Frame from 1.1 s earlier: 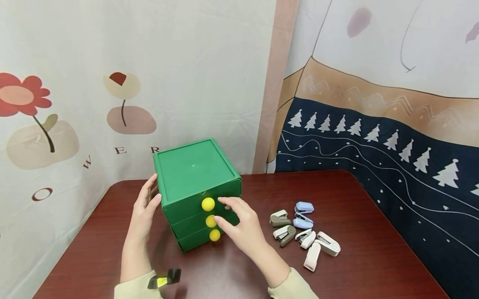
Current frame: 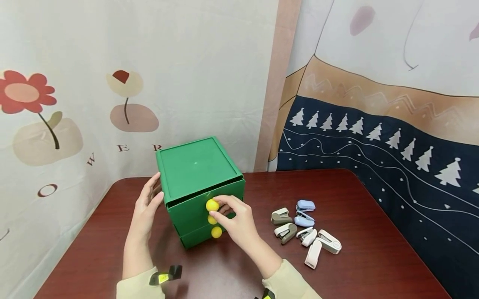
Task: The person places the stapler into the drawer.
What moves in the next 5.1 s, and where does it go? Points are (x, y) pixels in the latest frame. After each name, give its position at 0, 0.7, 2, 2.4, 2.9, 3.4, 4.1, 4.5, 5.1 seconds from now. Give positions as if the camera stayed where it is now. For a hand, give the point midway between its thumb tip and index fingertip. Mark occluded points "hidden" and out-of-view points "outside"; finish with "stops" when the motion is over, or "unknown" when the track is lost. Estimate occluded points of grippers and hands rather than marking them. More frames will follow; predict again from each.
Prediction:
green drawer with yellow knob: (208, 203) (213, 216) (218, 224) stops
gray and white mini stapler: (286, 233) (286, 233) (286, 233) (286, 233) (286, 233) (286, 232) (286, 234) (286, 228) (285, 211)
right hand: (204, 208) (210, 224) (239, 226) (263, 226) (275, 230) (276, 232) (277, 235) (276, 229) (276, 214)

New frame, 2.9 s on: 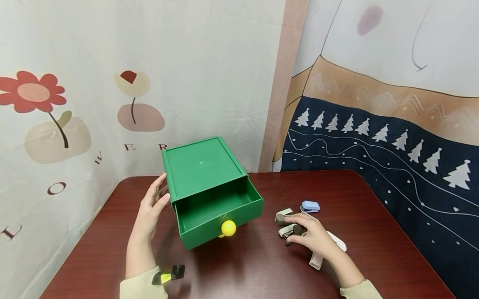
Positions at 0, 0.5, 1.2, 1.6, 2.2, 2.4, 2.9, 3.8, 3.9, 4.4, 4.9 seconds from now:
gray and white mini stapler: (290, 233) (291, 233) (291, 234) (291, 228) (290, 211) (290, 205) (274, 191) (239, 193) (239, 193) (239, 200) (242, 201)
right hand: (280, 231) (281, 233) (281, 236) (281, 230) (281, 214) (279, 208) (263, 194) (228, 195) (228, 195) (229, 195) (242, 187)

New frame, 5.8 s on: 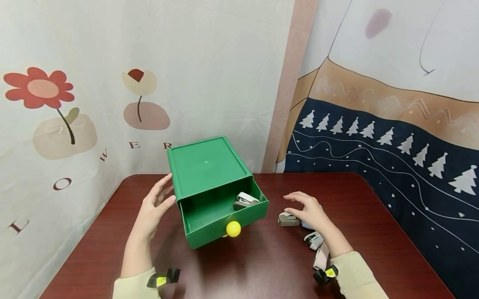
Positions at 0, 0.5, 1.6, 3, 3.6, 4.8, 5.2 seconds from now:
gray and white mini stapler: (289, 219) (289, 219) (291, 215) (272, 187) (243, 190) (226, 203) (223, 206)
right hand: (277, 204) (281, 215) (283, 214) (268, 189) (238, 191) (219, 202) (222, 198)

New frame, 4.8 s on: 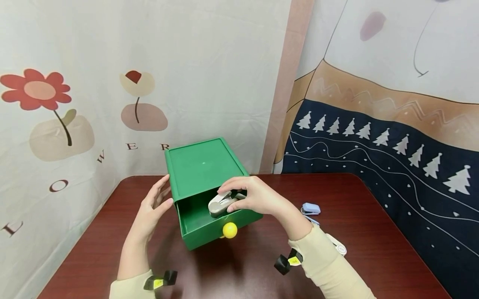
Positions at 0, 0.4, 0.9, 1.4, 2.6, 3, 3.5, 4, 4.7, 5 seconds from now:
light blue mini stapler: (311, 208) (311, 208) (311, 208) (311, 208) (311, 208) (310, 208) (311, 209) (311, 209) (308, 203) (305, 201)
right hand: (216, 203) (219, 199) (242, 195) (269, 200) (301, 202) (302, 204) (301, 207) (302, 208) (299, 203) (296, 199)

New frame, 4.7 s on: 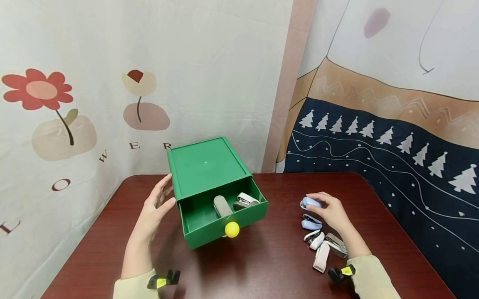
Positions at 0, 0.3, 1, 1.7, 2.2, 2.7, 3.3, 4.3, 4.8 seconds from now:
light blue mini stapler: (311, 203) (308, 201) (299, 193) (270, 191) (237, 193) (216, 203) (207, 212) (203, 223) (203, 223)
right hand: (301, 202) (298, 198) (289, 190) (259, 188) (224, 193) (203, 204) (193, 213) (189, 209) (209, 211)

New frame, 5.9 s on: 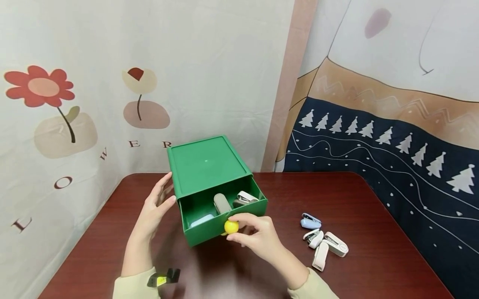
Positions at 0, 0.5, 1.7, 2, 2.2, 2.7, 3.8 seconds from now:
green drawer with yellow knob: (227, 222) (220, 205) (216, 196) stops
green drawer with yellow knob: hidden (216, 218) (216, 218) (217, 214) (217, 214) (220, 219) (230, 244)
right hand: (222, 231) (213, 211) (220, 213) (214, 217) (214, 217) (217, 223) (228, 254)

